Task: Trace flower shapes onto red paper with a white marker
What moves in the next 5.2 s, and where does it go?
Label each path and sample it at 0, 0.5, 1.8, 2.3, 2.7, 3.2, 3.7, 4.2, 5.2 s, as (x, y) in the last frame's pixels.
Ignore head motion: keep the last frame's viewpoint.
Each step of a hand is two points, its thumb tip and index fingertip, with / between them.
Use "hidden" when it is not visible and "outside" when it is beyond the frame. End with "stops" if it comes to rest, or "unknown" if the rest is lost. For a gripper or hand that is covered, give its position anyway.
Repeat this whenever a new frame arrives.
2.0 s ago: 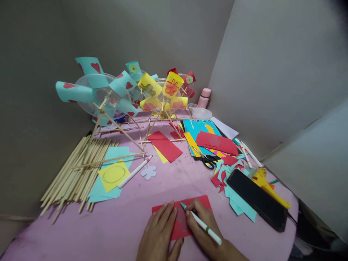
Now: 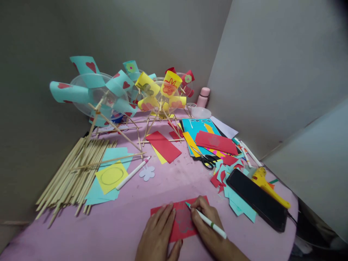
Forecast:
white marker with green tip: (207, 220) (208, 223) (212, 226) (207, 227) (209, 226) (222, 220) (213, 225) (211, 225) (215, 222)
right hand: (193, 210)/(193, 214) (192, 213)/(193, 217) (197, 215)/(197, 220) (192, 217)/(193, 222) (195, 215)/(195, 220) (205, 209)/(206, 215) (197, 214)/(198, 219) (197, 215)/(197, 219) (201, 211)/(201, 218)

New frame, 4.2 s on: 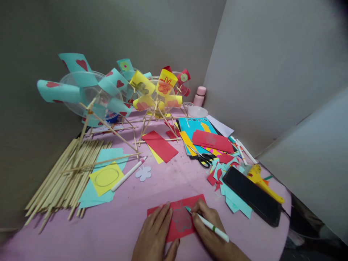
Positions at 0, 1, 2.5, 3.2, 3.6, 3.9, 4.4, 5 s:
white marker with green tip: (208, 224) (211, 220) (213, 225) (217, 216) (222, 211) (212, 221) (210, 219) (212, 222)
right hand: (193, 214)/(193, 219) (197, 211)/(198, 217) (198, 219)/(198, 225) (202, 208)/(203, 213) (206, 199)/(206, 202) (198, 214)/(199, 219) (197, 213)/(197, 218) (199, 214)/(199, 221)

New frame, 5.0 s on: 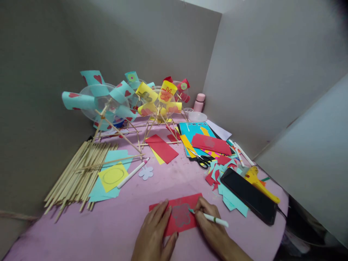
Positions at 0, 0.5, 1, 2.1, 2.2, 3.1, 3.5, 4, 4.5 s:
white marker with green tip: (209, 217) (209, 218) (204, 227) (203, 227) (203, 228) (202, 228) (201, 229) (199, 229) (206, 225)
right hand: (197, 211)/(197, 217) (196, 213)/(197, 218) (191, 223)/(191, 227) (190, 225)/(191, 228) (189, 225)/(190, 228) (191, 228)/(191, 231) (188, 226)/(189, 230) (188, 230)/(187, 233) (193, 224)/(193, 228)

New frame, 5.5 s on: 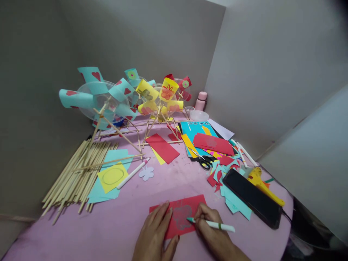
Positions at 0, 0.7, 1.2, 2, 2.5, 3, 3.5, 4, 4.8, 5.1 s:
white marker with green tip: (211, 224) (212, 228) (211, 230) (213, 228) (213, 230) (213, 230) (206, 229) (211, 228) (212, 215) (213, 215)
left hand: (173, 234)/(172, 212) (173, 232)/(173, 210) (173, 232)/(173, 210) (173, 233)/(173, 211) (173, 233)/(173, 210) (173, 233)/(172, 210) (175, 234)/(173, 211) (174, 233)/(173, 211) (159, 219)/(156, 204) (160, 219)/(157, 207)
right hand: (198, 220)/(198, 225) (197, 223)/(200, 229) (198, 226)/(199, 231) (199, 223)/(201, 229) (200, 227)/(199, 232) (199, 226)/(199, 231) (191, 222)/(192, 225) (195, 224)/(196, 228) (205, 199)/(203, 199) (204, 202)/(204, 203)

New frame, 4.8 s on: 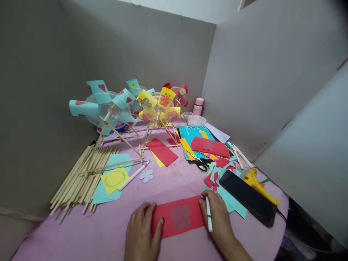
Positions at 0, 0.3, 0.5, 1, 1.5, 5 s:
white marker with green tip: (209, 214) (210, 214) (217, 214) (220, 215) (220, 216) hidden
white marker with pink tip: (134, 176) (134, 176) (134, 176) (134, 176) (134, 176) (205, 203)
left hand: (159, 219)/(156, 205) (159, 218)/(156, 207) (157, 217)/(152, 203) (148, 210)/(143, 198) (133, 200)/(135, 189) unknown
right hand: (202, 199)/(201, 199) (201, 201)/(201, 202) (204, 199)/(204, 200) (206, 200)/(206, 200) (208, 195)/(205, 198) (190, 190)/(191, 203)

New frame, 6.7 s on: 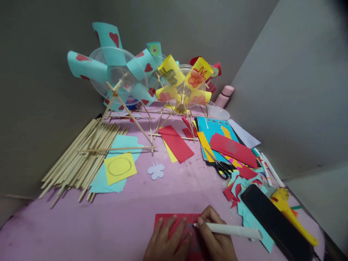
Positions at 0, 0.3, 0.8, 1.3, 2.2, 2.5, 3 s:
white marker with pink tip: (228, 230) (230, 235) (226, 236) stops

